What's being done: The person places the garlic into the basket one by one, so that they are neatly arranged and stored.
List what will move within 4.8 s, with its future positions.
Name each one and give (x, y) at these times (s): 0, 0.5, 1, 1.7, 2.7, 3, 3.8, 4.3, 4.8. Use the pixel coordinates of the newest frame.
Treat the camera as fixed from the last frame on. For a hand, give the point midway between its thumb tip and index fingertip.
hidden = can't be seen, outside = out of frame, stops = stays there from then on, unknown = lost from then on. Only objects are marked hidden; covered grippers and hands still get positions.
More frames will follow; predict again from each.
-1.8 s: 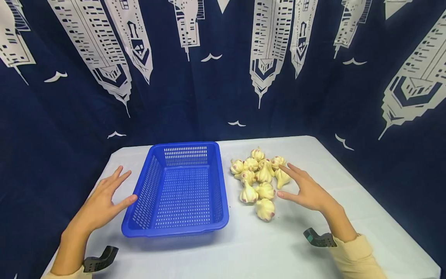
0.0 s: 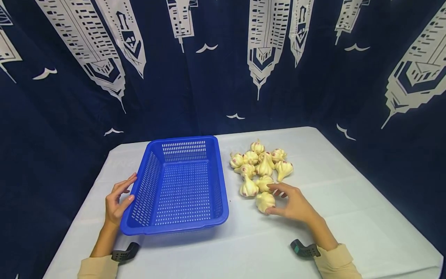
white garlic bulb: (266, 202) (266, 202) (266, 202) (266, 202) (267, 203) (267, 203) (265, 197) (259, 190) (257, 185)
right hand: (271, 199) (270, 202) (270, 203) (270, 204) (270, 203) (270, 203) (270, 198) (264, 192) (262, 189)

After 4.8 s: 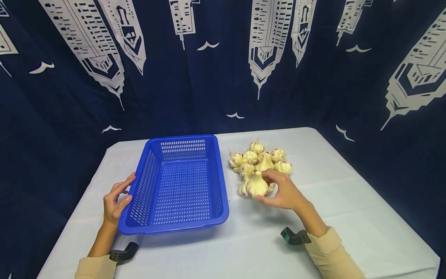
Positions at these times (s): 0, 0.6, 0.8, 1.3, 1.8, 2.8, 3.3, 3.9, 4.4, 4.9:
white garlic bulb: (257, 185) (255, 180) (255, 176) (249, 170) (243, 169) (230, 164) (224, 164) (213, 156) (208, 156) (202, 155)
right hand: (262, 189) (260, 183) (260, 179) (255, 174) (247, 171) (234, 168) (228, 167) (218, 159) (213, 159) (206, 157)

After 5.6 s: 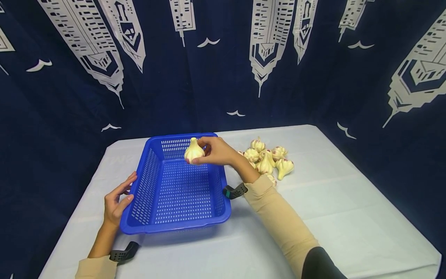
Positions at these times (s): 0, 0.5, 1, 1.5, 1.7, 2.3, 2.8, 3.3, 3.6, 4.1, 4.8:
white garlic bulb: (194, 153) (188, 155) (181, 153) (174, 155) (174, 159) (174, 161) (173, 158) (167, 159) stops
right hand: (198, 156) (193, 158) (187, 158) (180, 160) (180, 162) (180, 164) (179, 160) (174, 161) (172, 161) (173, 163) (174, 164)

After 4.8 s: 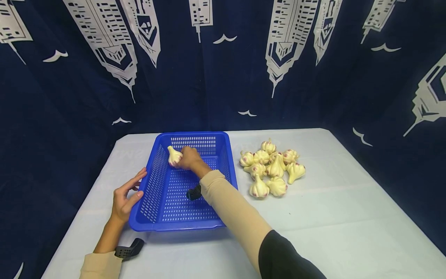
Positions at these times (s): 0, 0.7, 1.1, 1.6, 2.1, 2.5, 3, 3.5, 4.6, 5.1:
right hand: (183, 162) (184, 158) (185, 158) (188, 153) (193, 143) (196, 145) (202, 148) (206, 151) (225, 157) (237, 158)

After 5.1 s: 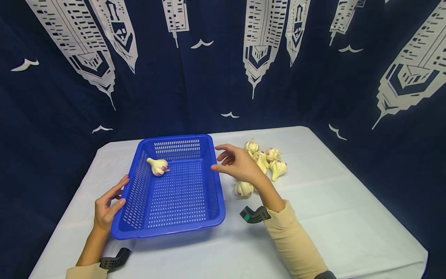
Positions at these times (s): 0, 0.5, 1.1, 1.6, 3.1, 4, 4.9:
white garlic bulb: (261, 184) (261, 184) (261, 184) (261, 184) (261, 184) (264, 180) (260, 174)

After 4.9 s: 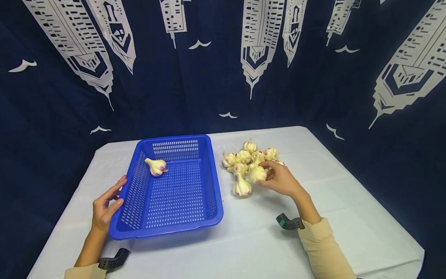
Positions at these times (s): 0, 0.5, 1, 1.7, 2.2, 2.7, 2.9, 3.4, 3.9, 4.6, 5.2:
white garlic bulb: (257, 174) (254, 173) (250, 170) (240, 166) (233, 164) (226, 161) (222, 160) (214, 158) (207, 157) (195, 152) (185, 147)
right hand: (263, 175) (260, 173) (256, 171) (248, 168) (242, 167) (235, 165) (230, 164) (222, 162) (215, 160) (203, 153) (192, 150)

